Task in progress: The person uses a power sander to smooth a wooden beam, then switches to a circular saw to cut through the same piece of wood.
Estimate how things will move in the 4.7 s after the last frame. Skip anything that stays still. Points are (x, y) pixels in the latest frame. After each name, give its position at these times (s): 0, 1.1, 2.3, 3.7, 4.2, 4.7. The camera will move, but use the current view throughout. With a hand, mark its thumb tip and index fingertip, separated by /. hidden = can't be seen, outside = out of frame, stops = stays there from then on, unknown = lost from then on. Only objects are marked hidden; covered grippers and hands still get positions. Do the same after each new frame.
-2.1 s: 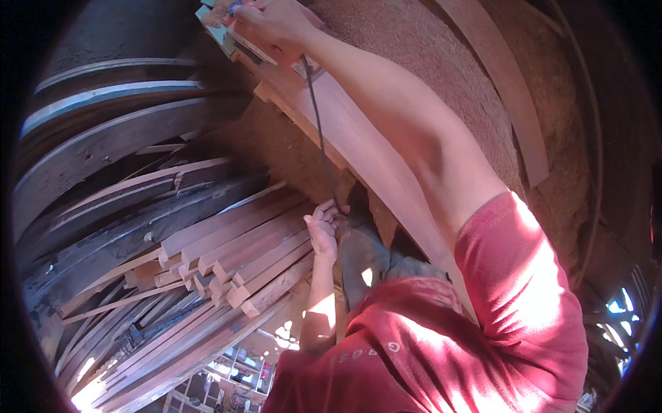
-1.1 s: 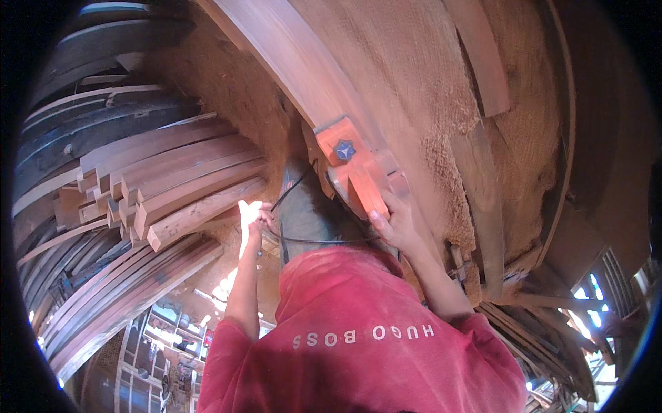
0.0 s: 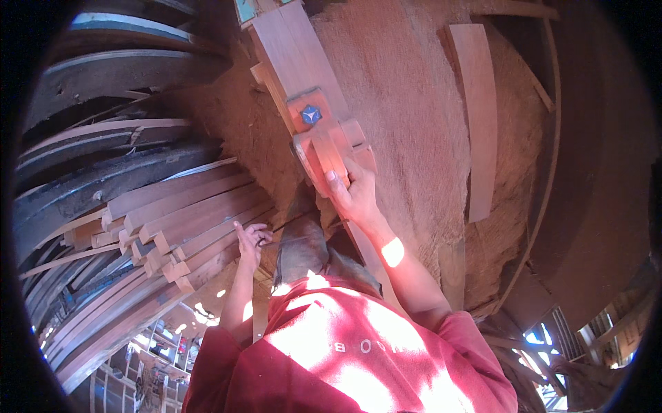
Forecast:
orange electric hand planer: (328, 148) (267, 31) (442, 318) (448, 312) stops
reddish wooden beam: (301, 74) (301, 74) (313, 119) (420, 230) (428, 255) (443, 275)
black power cord: (295, 219) (287, 118) (409, 334) (410, 324) stops
left hand: (234, 222)/(264, 227) (241, 188)/(278, 190) (359, 245)/(342, 224) (440, 359)/(464, 349) (439, 367)/(464, 353) (440, 366)/(463, 357)
right hand: (325, 174)/(331, 172) (247, 8)/(263, 9) (458, 330)/(448, 320) (459, 327)/(453, 312) (461, 324)/(456, 309) (461, 327)/(456, 308)

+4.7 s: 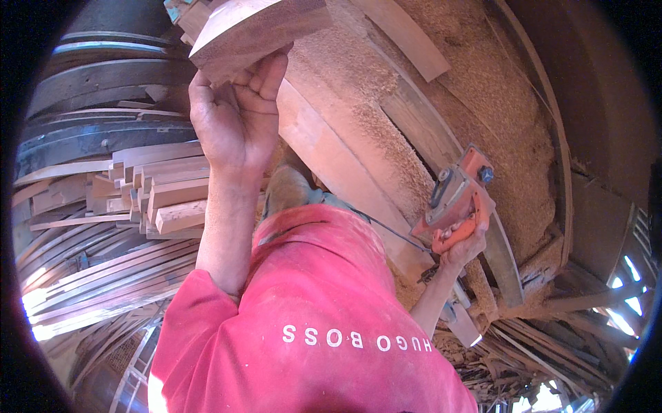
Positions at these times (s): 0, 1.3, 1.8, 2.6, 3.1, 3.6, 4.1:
orange electric hand planer: (456, 203) (446, 206) (402, 167) (315, 145) (274, 105) (234, 61) (303, 140)
reddish wooden beam: (253, 29) (255, 90) (252, 75) (264, 83) stops
black power cord: (393, 230) (384, 232) (369, 224) hidden hidden (272, 115) hidden
left hand: (199, 71)/(229, 32) (287, 141)/(283, 139) (256, 108)/(262, 112) (249, 132)/(267, 131) (243, 136)/(269, 131) (239, 137)/(271, 132) (237, 136)/(268, 132)
right hand: (483, 222)/(472, 205) (473, 213)/(461, 200) (417, 180)/(416, 192) (321, 167)/(328, 164) (274, 115)/(290, 119) (231, 62)/(242, 65) (306, 160)/(317, 159)

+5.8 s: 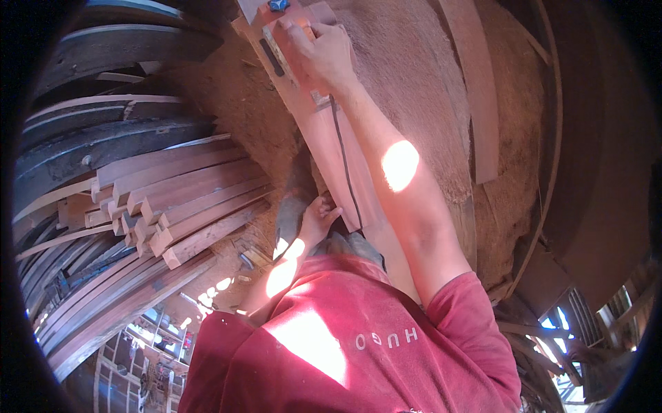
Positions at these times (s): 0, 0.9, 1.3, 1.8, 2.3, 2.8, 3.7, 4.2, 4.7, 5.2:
orange electric hand planer: (296, 39) outside (347, 167) (440, 272) (566, 336) (577, 294) (381, 249) (375, 247) (363, 224) (346, 183)
black power cord: (344, 165) (315, 97) (366, 215) (402, 279) (450, 252) (460, 193) hidden hidden hidden hidden
left hand: (340, 211)/(335, 201) (342, 217)/(331, 206) (304, 192)/(327, 185) (355, 246)/(359, 234) (379, 250)/(374, 242) (286, 175)/(290, 159) (296, 140)/(291, 125) (306, 87)/(299, 66) (301, 90)/(301, 77) (299, 76)/(297, 61)
right hand: (286, 28)/(303, 43) outside (361, 152)/(365, 159) (470, 305)/(461, 270) (565, 351)/(569, 314) (588, 341)/(592, 308) (387, 272)/(384, 268) (380, 276)/(380, 263) (367, 250)/(369, 239) (346, 200)/(349, 196)

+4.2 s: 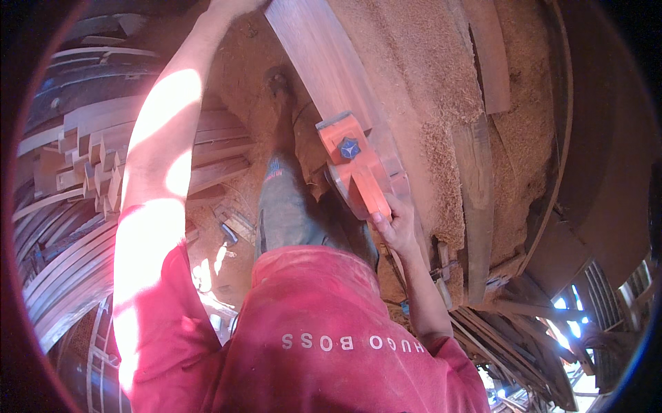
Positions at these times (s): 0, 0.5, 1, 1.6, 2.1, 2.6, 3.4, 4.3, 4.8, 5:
orange electric hand planer: (361, 172) (339, 126) (308, 56) outside outside outside outside (362, 114) outside outside
black power cord: hidden hidden hidden (317, 99) (295, 52) (276, 19) (306, 38) (323, 54) (345, 74) (329, 37)
left hand: outside outside outside (291, 91)/(288, 82) (322, 94)/(298, 86) (328, 99)/(301, 93) (323, 166)/(308, 139) (302, 161)/(299, 156) (295, 124)/(291, 120) (292, 92)/(286, 80)
right hand: (369, 214)/(369, 198) (346, 161)/(350, 152) (306, 71)/(315, 80) outside/(280, 8) outside unknown

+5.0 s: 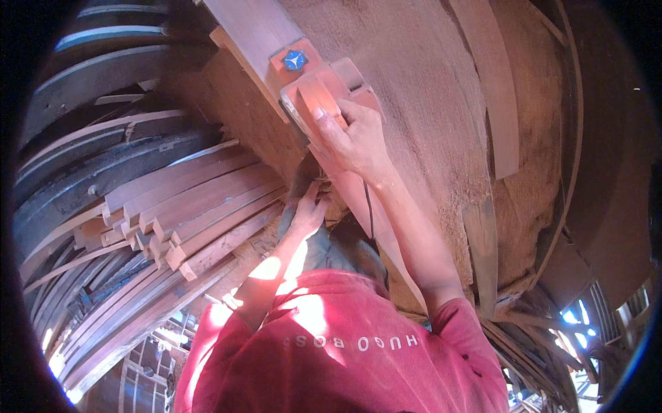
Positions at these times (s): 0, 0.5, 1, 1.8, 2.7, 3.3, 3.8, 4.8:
orange electric hand planer: (319, 98) (275, 29) outside (435, 302) (333, 320) (256, 291) (259, 296) (410, 274)
reddish wooden beam: (264, 31) (264, 31) (264, 31) (333, 130) (365, 177) (342, 158) (324, 124) (295, 86)
black power cord: (369, 212) (328, 142) (298, 85) hidden (315, 322) hidden hidden hidden
left hand: (332, 195)/(324, 176) (337, 182)/(330, 163) (338, 180)/(330, 164) (295, 129)/(357, 116) (361, 203)/(389, 189) (348, 187)/(372, 184) (329, 158)/(357, 154) (321, 202)/(332, 187)
right hand: (314, 112)/(328, 122) (243, 6)/(266, 24) outside (453, 335)/(444, 332) (351, 346)/(344, 340) (278, 316)/(267, 313) (283, 320)/(269, 318) (416, 317)/(422, 313)

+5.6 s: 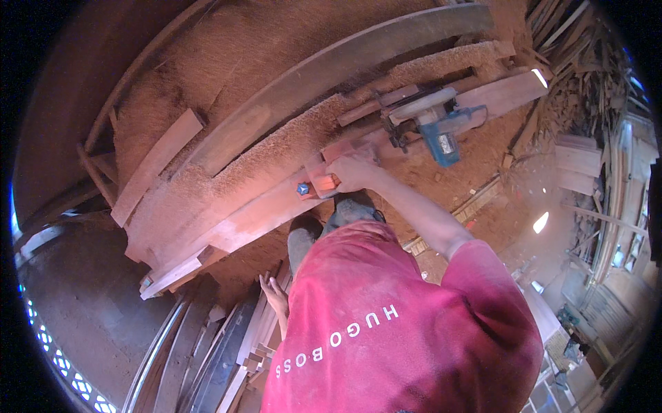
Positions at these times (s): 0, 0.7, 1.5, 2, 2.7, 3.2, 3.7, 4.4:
orange electric hand planer: (333, 173) (305, 193) stops
blue circular saw: (429, 124) (435, 123) (432, 143) (254, 259) (231, 267) stops
left hand: (270, 279)/(261, 274) (283, 269)/(276, 266) (278, 265)/(284, 264) (225, 268)/(232, 266) (197, 269)/(202, 263) (201, 270)/(205, 262) stops
right hand: (340, 189)/(336, 180) (459, 128)/(453, 116) (453, 169)/(441, 138) (255, 296)/(242, 274) (234, 286)/(226, 277) (242, 287)/(230, 278) (237, 291)/(229, 284) (238, 292)/(230, 283)

